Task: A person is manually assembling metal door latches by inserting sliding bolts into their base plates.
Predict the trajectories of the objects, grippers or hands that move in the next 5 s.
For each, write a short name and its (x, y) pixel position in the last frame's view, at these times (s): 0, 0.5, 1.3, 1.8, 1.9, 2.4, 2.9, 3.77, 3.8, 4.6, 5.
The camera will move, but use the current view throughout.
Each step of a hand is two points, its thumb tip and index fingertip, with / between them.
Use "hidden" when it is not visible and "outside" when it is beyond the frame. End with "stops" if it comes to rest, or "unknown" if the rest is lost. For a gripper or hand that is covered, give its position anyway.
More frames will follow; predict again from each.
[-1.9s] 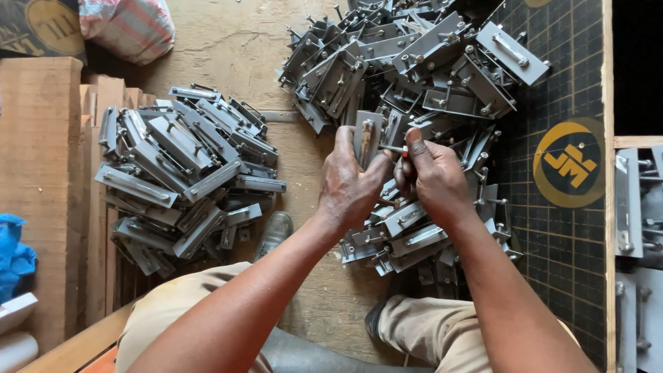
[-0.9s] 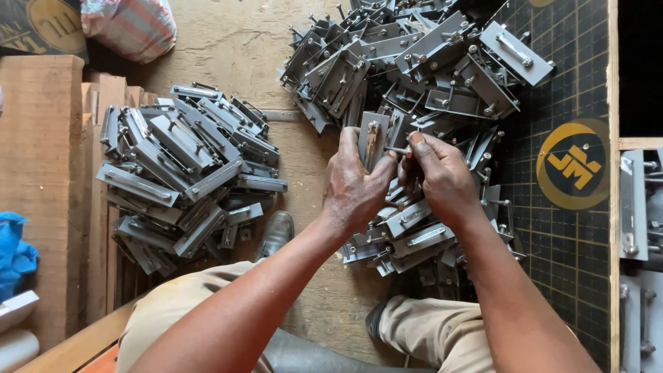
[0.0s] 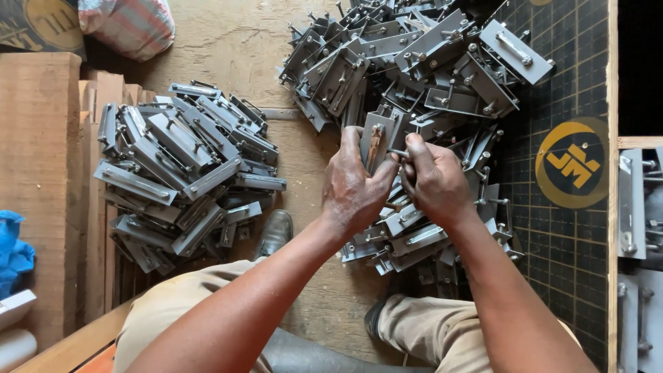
gray metal latch plate with bolts: (372, 153) (372, 151) (369, 151) (374, 158) (373, 157) (366, 154) (341, 160) (343, 167) stops
left hand: (392, 155)/(375, 139) (393, 153)/(373, 138) (388, 154)/(372, 137) (393, 160)/(376, 144) (395, 157)/(376, 143) (390, 151)/(367, 147) (375, 133)/(353, 145) (371, 138)/(348, 150) (372, 139)/(347, 150) (373, 136)/(348, 149) (377, 137)/(353, 149)
right hand: (406, 135)/(405, 179) (404, 135)/(407, 180) (404, 138)/(399, 173) (405, 134)/(404, 183) (407, 130)/(399, 181) (401, 133)/(391, 173) (380, 158)/(398, 196) (385, 173)/(398, 192) (386, 169)/(400, 195) (388, 177)/(398, 194) (386, 168)/(398, 199)

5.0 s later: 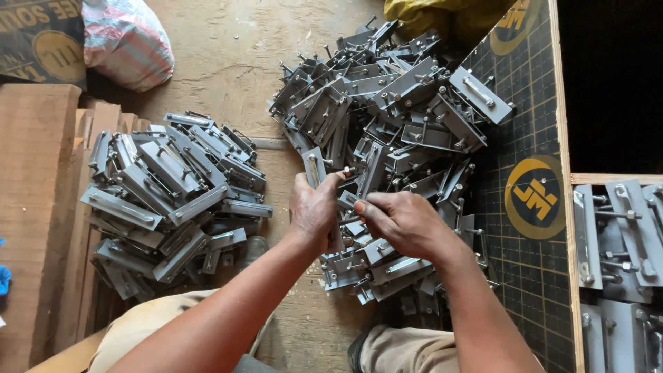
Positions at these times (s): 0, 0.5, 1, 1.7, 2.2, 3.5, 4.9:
gray metal latch plate with bolts: (324, 197) (322, 195) (322, 197) (320, 196) (321, 196) (323, 199) (353, 208)
left hand: (351, 171)/(331, 181) (345, 170)/(326, 181) (350, 171)/(331, 182) (347, 166)/(330, 180) (345, 167)/(328, 180) (350, 166)/(334, 180) (363, 171)/(367, 202)
right hand: (357, 199)/(370, 229) (354, 195)/(368, 230) (355, 216)/(360, 216) (352, 201)/(368, 228) (349, 220)/(355, 216) (360, 186)/(365, 221) (381, 166)/(373, 206)

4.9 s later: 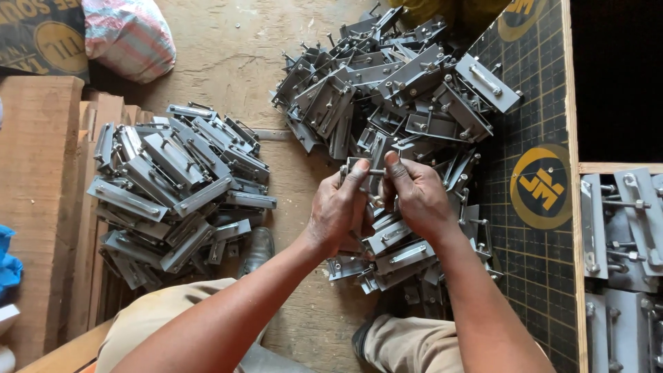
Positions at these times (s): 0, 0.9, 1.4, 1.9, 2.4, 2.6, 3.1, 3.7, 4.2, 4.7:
gray metal latch plate with bolts: (358, 197) (353, 197) (361, 202) (363, 198) (362, 198) (362, 198) (361, 198) (364, 200) (358, 198) (326, 190)
left hand: (368, 159)/(372, 191) (361, 158)/(367, 188) (369, 163)/(377, 193) (374, 159)/(372, 191) (368, 160)/(373, 193) (371, 161)/(373, 194) (372, 159)/(374, 192) (375, 161)/(378, 197) (355, 153)/(367, 179) (304, 133)/(323, 159)
right hand: (387, 153)/(379, 195) (378, 165)/(376, 171) (381, 172)/(379, 189) (389, 161)/(376, 197) (389, 154)/(378, 188) (391, 156)/(385, 192) (386, 155)/(379, 187) (394, 151)/(385, 196) (384, 162)/(377, 175) (353, 208)/(355, 199)

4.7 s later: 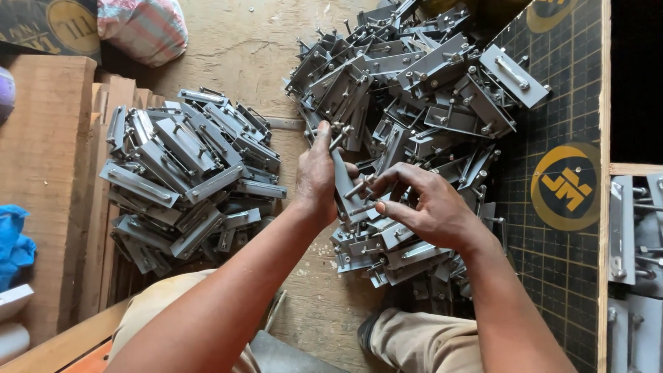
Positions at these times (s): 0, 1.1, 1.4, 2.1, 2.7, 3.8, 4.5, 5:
gray metal latch plate with bolts: (343, 181) (343, 177) (346, 179) (344, 177) (342, 177) (345, 178) (350, 182) (346, 195)
left hand: (323, 122)/(340, 150) (322, 124)/(345, 147) (325, 126)/(347, 149) (321, 125)/(347, 147) (322, 123)/(348, 148) (320, 126)/(347, 149) (330, 128)/(358, 152) (335, 146)/(373, 161)
right hand: (373, 201)/(374, 192) (377, 183)/(391, 228) (373, 183)/(392, 229) (373, 194)/(386, 220) (368, 207)/(377, 204) (372, 187)/(376, 200) (399, 153)/(380, 196) (368, 167)/(340, 174)

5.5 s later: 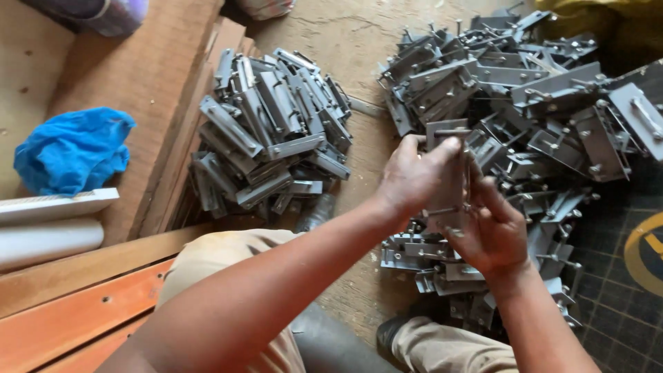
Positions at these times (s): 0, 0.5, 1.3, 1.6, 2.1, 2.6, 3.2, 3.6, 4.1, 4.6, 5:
gray metal latch plate with bolts: (448, 178) (365, 189) (190, 145) (199, 145) (204, 138) (176, 127) (184, 145) stops
left hand: (467, 145)/(439, 146) (379, 176)/(375, 152) (203, 173)/(188, 143) (217, 183)/(199, 142) (187, 132)/(194, 133) (182, 151)/(184, 141) (224, 164)/(205, 141) (255, 156)/(240, 158) (426, 178)/(411, 172) (551, 218)/(537, 211) (568, 226)/(553, 220)
right hand: (488, 176)/(470, 158) (366, 211)/(348, 202) (227, 192)/(202, 149) (234, 201)/(213, 155) (224, 194)/(196, 155) (255, 210)/(248, 197) (287, 229)/(283, 226) (303, 231)/(300, 224) (425, 227)/(428, 206) (614, 186)/(614, 180) (563, 210)/(586, 224)

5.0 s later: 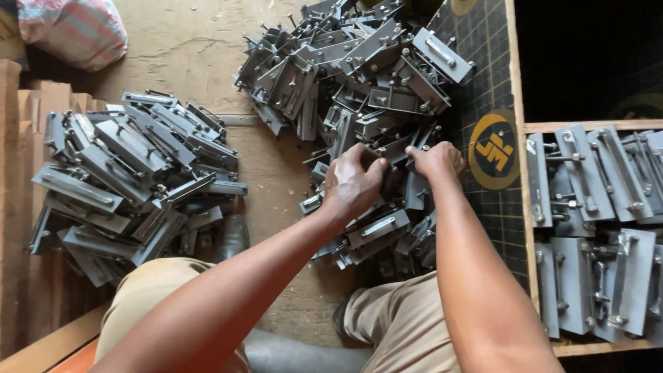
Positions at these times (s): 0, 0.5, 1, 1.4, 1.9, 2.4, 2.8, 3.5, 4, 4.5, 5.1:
gray metal latch plate with bolts: (423, 145) (395, 148) (397, 71) (294, 101) (309, 122) (323, 126) (326, 128) (324, 129) (323, 128) (290, 124) (291, 123)
left hand: (384, 162)/(379, 162) (358, 130)/(359, 132) (335, 100)/(345, 120) (303, 64)/(303, 88) (328, 94)/(322, 97) (337, 120)/(321, 107) (337, 126)/(322, 110) (332, 128)/(316, 106) (336, 129)/(321, 102) (302, 104)/(285, 102) (304, 98)/(284, 104)
right hand: (414, 147)/(438, 152) (426, 130)/(441, 138) (422, 81)/(415, 76) (307, 136)/(302, 119) (337, 121)/(346, 97) (357, 104)/(343, 140) (352, 106)/(339, 146) (345, 110)/(334, 149) (344, 118)/(338, 129) (313, 146)/(319, 158) (313, 149)/(316, 154)

